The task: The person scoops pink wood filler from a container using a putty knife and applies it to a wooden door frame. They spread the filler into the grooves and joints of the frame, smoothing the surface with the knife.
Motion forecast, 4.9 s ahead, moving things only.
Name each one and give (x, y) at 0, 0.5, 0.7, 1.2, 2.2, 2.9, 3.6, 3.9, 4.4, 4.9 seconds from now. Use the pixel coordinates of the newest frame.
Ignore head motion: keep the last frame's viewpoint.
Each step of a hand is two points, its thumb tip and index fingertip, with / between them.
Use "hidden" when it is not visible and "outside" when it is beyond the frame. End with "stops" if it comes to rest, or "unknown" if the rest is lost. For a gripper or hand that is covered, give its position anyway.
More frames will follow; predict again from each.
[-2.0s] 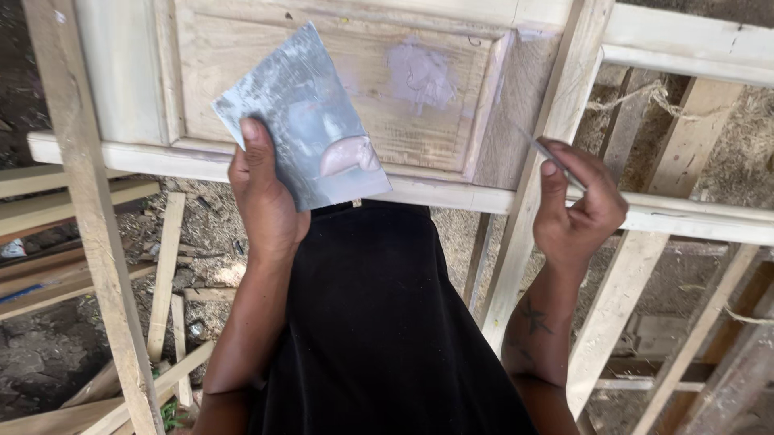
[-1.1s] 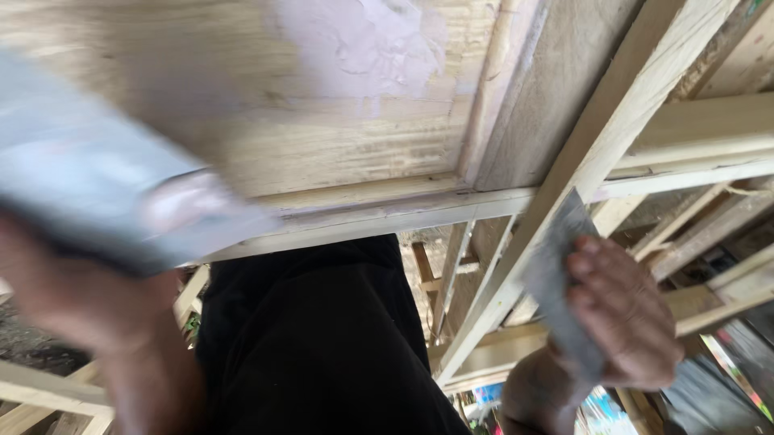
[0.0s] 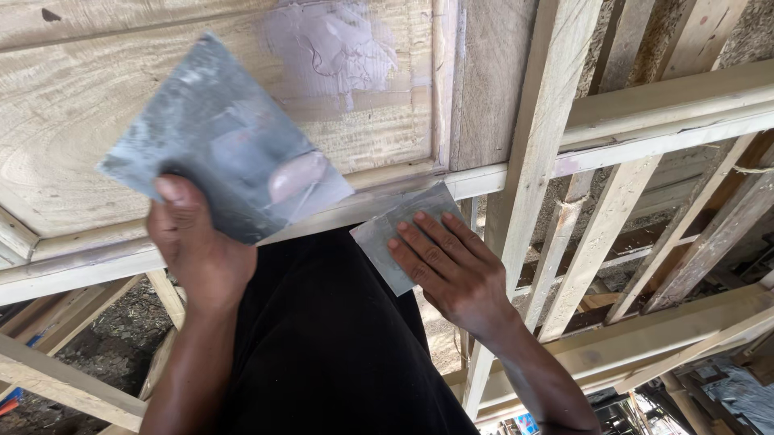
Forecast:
large metal plate with pink filler: (221, 147) (184, 144) (171, 148) (175, 150) (177, 144) (209, 141) (177, 145) (168, 145) (173, 139) (203, 150)
small metal putty scraper: (414, 237) (414, 214) (418, 216) (413, 208) (432, 218) (446, 209) (461, 201) (462, 224) (465, 200) (473, 194)
left hand: (168, 193)/(216, 175) (128, 199)/(178, 162) (120, 205)/(173, 174) (122, 202)/(168, 167) (122, 197)/(165, 151) (153, 187)/(196, 151) (117, 202)/(165, 150) (110, 204)/(161, 153) (112, 200)/(167, 146) (132, 200)/(187, 149)
right hand: (411, 254)/(391, 248) (426, 231)/(393, 212) (428, 230)/(397, 215) (408, 223)/(387, 208) (443, 236)/(410, 219) (449, 226)/(422, 212) (471, 219)/(443, 197) (469, 240)/(443, 222) (481, 216)/(448, 196) (481, 211)/(456, 195)

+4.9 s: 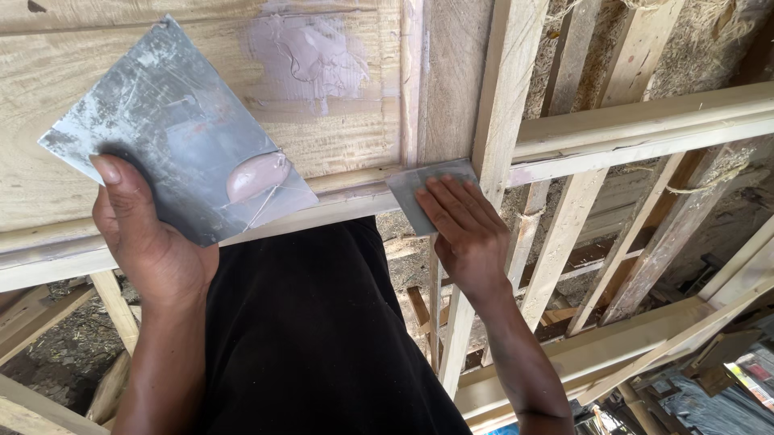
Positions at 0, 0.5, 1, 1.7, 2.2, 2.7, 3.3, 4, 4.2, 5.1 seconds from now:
large metal plate with pink filler: (175, 135) (174, 144) (156, 147) (156, 139) (131, 137) (140, 136) (105, 176) (259, 185) (263, 173) (183, 266)
small metal putty scraper: (437, 197) (430, 224) (429, 199) (437, 182) (429, 188) (432, 188) (399, 213) (351, 235) (368, 237) (398, 181)
left hand: (100, 176)/(159, 135) (101, 177)/(163, 140) (78, 179)/(149, 149) (82, 160)/(162, 180) (59, 158)/(147, 191) (65, 157)/(144, 196) outside/(99, 162) (219, 226)/(281, 189) (220, 202)/(288, 183) (95, 341)/(157, 244)
right hand: (443, 214)/(420, 197) (450, 236)/(420, 223) (449, 209)/(419, 194) (465, 197)/(445, 186) (463, 197)/(443, 192) (469, 199)/(444, 189) (419, 219)/(401, 206) (397, 241)/(336, 236) (414, 231)/(356, 233) (412, 177)/(381, 193)

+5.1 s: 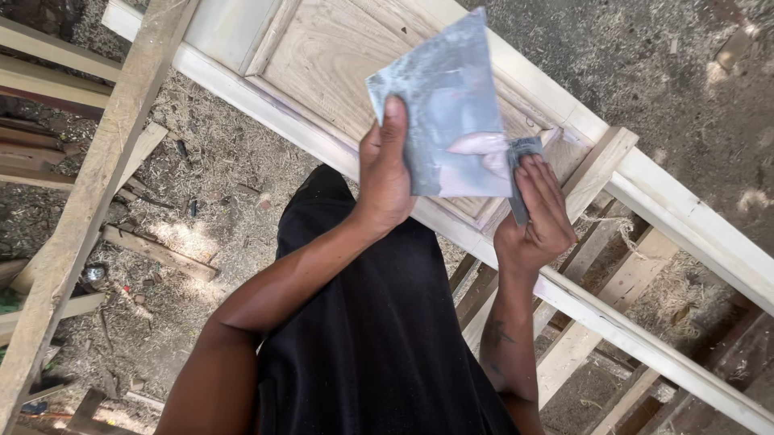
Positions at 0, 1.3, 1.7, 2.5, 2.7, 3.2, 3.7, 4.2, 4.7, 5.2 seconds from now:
large metal plate with pink filler: (447, 112) outside outside outside outside outside outside outside outside outside
small metal putty scraper: (524, 175) (265, 78) (273, 99) (262, 93) (260, 98) (241, 99) (232, 81) (228, 68) (247, 74) (263, 82)
left hand: (389, 108)/(430, 104) outside outside outside outside outside outside outside outside outside
right hand: (524, 185)/(519, 169) (281, 95)/(261, 74) (278, 112)/(261, 94) (273, 113)/(253, 86) (273, 116)/(250, 88) (255, 119)/(233, 90) (244, 95)/(224, 71) (238, 90)/(221, 59) (268, 91)/(252, 62) (282, 106)/(264, 76)

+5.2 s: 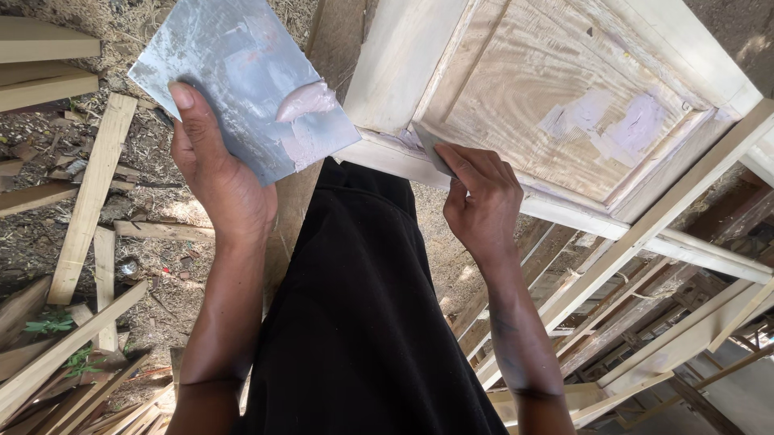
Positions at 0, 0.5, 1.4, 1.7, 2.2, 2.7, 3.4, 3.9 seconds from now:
large metal plate with pink filler: (242, 82) (264, 86) (242, 89) (230, 88) (249, 88) (286, 91) (291, 77) (207, 88)
small metal putty scraper: (433, 147) (427, 158) (419, 149) (407, 171) (407, 155) (425, 180) (364, 206) (387, 132)
left hand: (179, 108)/(224, 73) (203, 108)/(252, 78) (178, 109)/(238, 99) (165, 114)/(220, 83) (183, 102)/(245, 107) (231, 102)/(271, 143) (237, 89)/(289, 123) (142, 106)/(209, 85)
right hand: (462, 175)/(441, 146) (462, 180)/(434, 162) (458, 162)/(432, 147) (412, 191)/(388, 163) (432, 182)/(406, 151) (452, 191)/(425, 173) (416, 220)/(370, 205) (428, 154)/(401, 136)

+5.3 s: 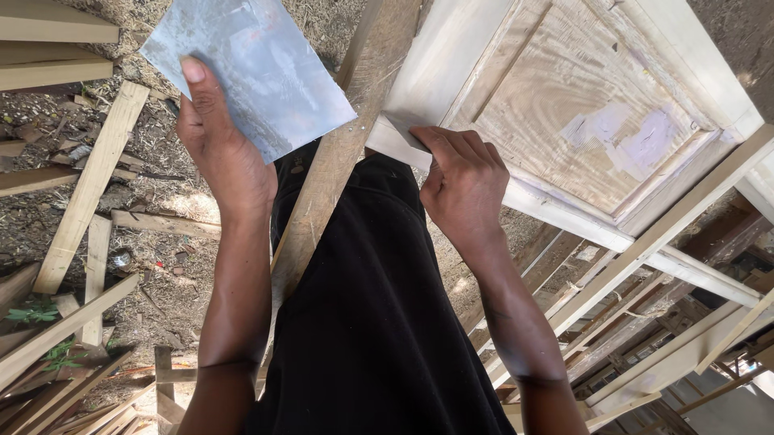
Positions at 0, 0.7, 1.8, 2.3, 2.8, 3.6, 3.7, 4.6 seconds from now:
large metal plate with pink filler: (246, 66) (251, 64) (303, 71) (300, 66) (402, 74) (379, 104) (338, 81) (270, 58)
small metal putty scraper: (408, 130) (471, 138) (438, 138) (426, 177) (478, 193) (491, 157) (481, 151) (455, 154)
left hand: (193, 77)/(240, 78) (193, 75)/(236, 55) (249, 77)/(291, 67) (243, 71)/(285, 65) (342, 86)/(382, 65) (309, 120)/(359, 97) (268, 82)/(321, 65) (207, 68)/(232, 18)
right hand: (448, 164)/(419, 132) (485, 148)/(473, 125) (473, 156)/(448, 140) (474, 195)/(444, 178) (474, 220)/(480, 211) (516, 177)/(502, 153) (508, 176)/(494, 150) (494, 180)/(467, 159)

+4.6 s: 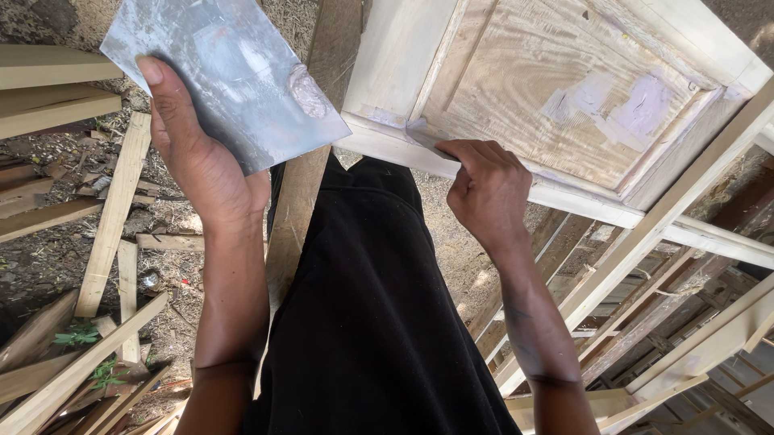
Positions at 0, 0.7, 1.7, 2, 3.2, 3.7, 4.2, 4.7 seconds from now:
large metal plate with pink filler: (221, 73) (233, 73) (285, 73) (356, 84) (240, 72) stops
small metal putty scraper: (431, 144) (428, 142) (470, 147) (449, 159) (422, 133) (408, 145) (412, 152) (442, 138)
left hand: (151, 89)/(184, 39) (163, 83)/(194, 40) (222, 76)/(273, 53) (299, 102)/(341, 71) (171, 85)/(213, 45) (179, 84)/(216, 50) (184, 79)/(222, 52) (179, 80)/(207, 46)
right hand: (473, 165)/(443, 147) (473, 161)/(443, 145) (482, 158)/(473, 141) (446, 177)/(453, 168) (441, 173)/(434, 143) (414, 187)/(416, 150) (439, 187)/(425, 155) (471, 157)/(452, 136)

